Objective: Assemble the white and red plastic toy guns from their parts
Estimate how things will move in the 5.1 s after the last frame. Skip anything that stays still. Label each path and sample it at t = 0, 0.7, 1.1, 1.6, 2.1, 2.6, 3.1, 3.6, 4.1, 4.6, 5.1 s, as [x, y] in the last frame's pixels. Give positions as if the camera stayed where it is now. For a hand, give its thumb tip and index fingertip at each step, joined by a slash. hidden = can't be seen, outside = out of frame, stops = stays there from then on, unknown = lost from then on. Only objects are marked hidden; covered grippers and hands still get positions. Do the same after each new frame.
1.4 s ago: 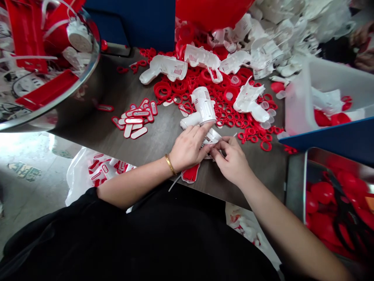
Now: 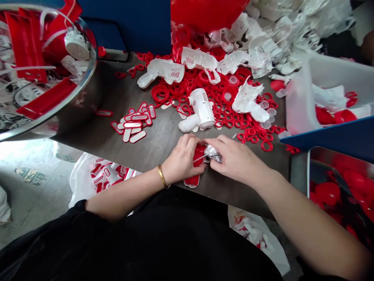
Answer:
white toy gun shell half: [200, 158] [203, 156] [203, 155] [206, 152] [210, 158] [207, 154] [203, 159] [207, 163] [204, 161] stops
white motor wired to red battery box: [212, 154] [214, 152] [216, 151] [218, 149] [216, 156] [214, 156] [216, 152] [220, 158] [217, 158] stops
small red plastic trigger: hidden hidden hidden hidden hidden hidden hidden [219, 126] [202, 172] [200, 174] [201, 176]
left hand: [203, 162]/[203, 144] [200, 161]/[206, 145] [205, 160]/[202, 145] [209, 155]/[200, 142] [210, 159]/[205, 153] [205, 171]/[209, 165] [207, 156]/[215, 150] [212, 164]/[216, 153] [207, 158]/[213, 149] [206, 163]/[209, 150] [204, 166]/[208, 150]
right hand: [214, 158]/[203, 143] [220, 155]/[210, 140] [219, 156]/[216, 146] [222, 151]/[214, 141] [216, 162]/[216, 152] [214, 162]/[216, 155] [203, 167]/[202, 170] [221, 125]/[220, 125] [207, 178]/[204, 180] stops

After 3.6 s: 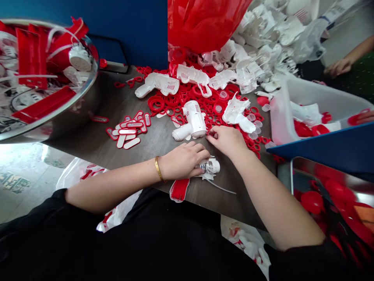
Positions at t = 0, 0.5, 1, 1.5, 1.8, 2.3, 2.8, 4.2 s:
white toy gun shell half: [199, 170] [195, 169] [195, 168] [196, 170] [203, 172] [248, 171] [259, 169] [259, 169]
white motor wired to red battery box: [210, 165] [207, 165] [206, 165] [206, 166] [213, 167] [257, 178] [273, 167] [273, 167]
white toy gun shell half: [237, 112] [237, 112] [237, 112] [237, 112] [237, 112] [237, 112] [204, 155] [204, 168]
white toy gun shell half: [193, 120] [193, 120] [193, 120] [193, 120] [193, 120] [195, 114] [197, 111] [171, 110]
small red plastic trigger: [211, 135] [194, 179] [192, 181] [193, 183] [201, 184] hidden hidden hidden
left hand: [203, 171]/[207, 161] [198, 165]/[204, 157] [198, 170]/[200, 158] [195, 173]/[200, 158] [204, 176]/[207, 160] [199, 144]/[205, 124] [188, 119]/[190, 103] [174, 141]/[177, 122]
right hand: [213, 134]/[212, 135] [198, 185]/[195, 187] [197, 185]/[196, 185] [196, 187]/[194, 184] [204, 188]/[206, 191] [248, 147]/[252, 135] [215, 177]/[220, 185] [216, 180]/[206, 173]

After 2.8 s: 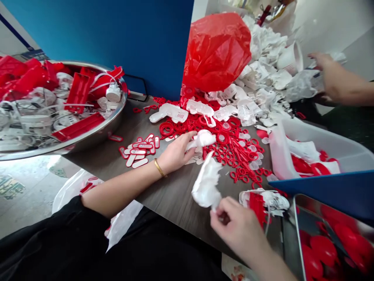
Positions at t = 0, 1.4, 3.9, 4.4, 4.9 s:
white toy gun shell half: [207, 183] [207, 196] hidden [202, 181] [202, 181]
white toy gun shell half: [202, 140] [177, 134] stops
white motor wired to red battery box: [113, 92] [113, 92] [113, 92] [113, 92] [100, 46]
left hand: [194, 147]/[196, 133] [181, 167]/[185, 150] [40, 86]/[40, 77] [79, 88]/[72, 74] unknown
right hand: [216, 207]/[221, 216] [217, 209]/[208, 201] unknown

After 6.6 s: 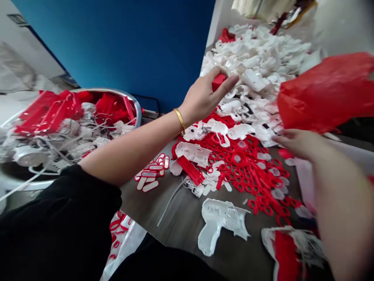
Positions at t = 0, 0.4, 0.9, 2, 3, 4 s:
white motor wired to red battery box: [220, 83] [299, 164] [226, 181] [240, 190] [236, 189] [241, 204]
left hand: [239, 79]/[229, 87] [225, 165]/[234, 160] [231, 191]/[229, 183] [234, 191]/[242, 179] [233, 202]/[232, 193] [244, 219]/[231, 206]
right hand: [253, 137]/[261, 130] [258, 157]/[262, 149] [223, 239]/[208, 225] [223, 215]/[221, 215] [231, 207]/[241, 198] [239, 213]/[247, 206]

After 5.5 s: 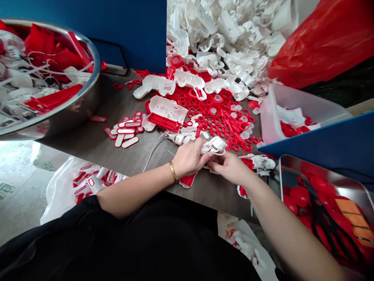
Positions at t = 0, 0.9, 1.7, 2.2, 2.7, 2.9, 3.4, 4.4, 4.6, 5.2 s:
white toy gun shell half: [196, 168] [198, 168] [205, 162] [199, 162] [197, 163] [198, 161] [197, 167] [193, 169] [190, 170] [195, 173]
white motor wired to red battery box: [214, 147] [209, 158] [220, 158] [213, 157] [209, 158] [209, 157] [208, 162] [210, 165] [212, 161] [210, 166]
left hand: [215, 152]/[205, 145] [208, 170]/[204, 152] [198, 172]/[205, 153] [197, 171]/[202, 152] [197, 164]/[196, 154] [197, 164]/[196, 153] [202, 169]/[200, 153] [203, 167]/[205, 159] [198, 165]/[205, 160] [205, 171]/[209, 159]
right hand: [208, 162]/[209, 162] [210, 166]/[208, 146] [215, 161]/[217, 146] [213, 162]/[209, 149] [213, 162]/[210, 155] [214, 159]/[212, 154] [209, 167]/[209, 158] [206, 171]/[208, 162] [194, 172]/[189, 170] [219, 144]/[226, 149]

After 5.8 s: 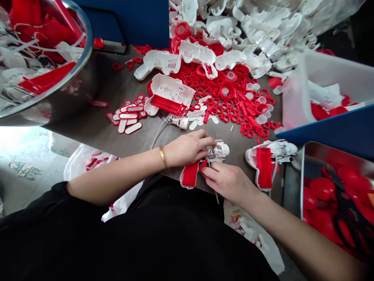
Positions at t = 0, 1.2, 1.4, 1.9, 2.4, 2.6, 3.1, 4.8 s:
white toy gun shell half: [202, 158] [200, 156] [201, 153] [216, 133] stops
white toy gun shell half: [171, 91] [171, 91] [171, 91] [168, 87] [152, 137] [183, 149] [171, 143] [171, 143]
white motor wired to red battery box: [218, 151] [218, 149] [211, 160] [242, 131] stops
white motor wired to red battery box: [175, 114] [175, 114] [175, 114] [171, 111] [239, 97] [239, 79] [175, 90] [175, 98]
small red plastic trigger: [204, 165] [206, 165] [214, 166] hidden hidden hidden hidden hidden
left hand: [210, 153]/[216, 146] [203, 140]/[207, 123] [179, 116]/[183, 96] [168, 76]/[171, 77] [151, 119]/[153, 121] [179, 139]/[178, 136] [186, 101]/[187, 98] [176, 111]/[180, 99]
right hand: [206, 173]/[204, 175] [203, 168]/[207, 155] [207, 161]/[207, 142] [174, 102]/[184, 104] [231, 93]/[237, 91] [238, 66]/[243, 69] [185, 141]/[182, 141] [194, 121]/[193, 113]

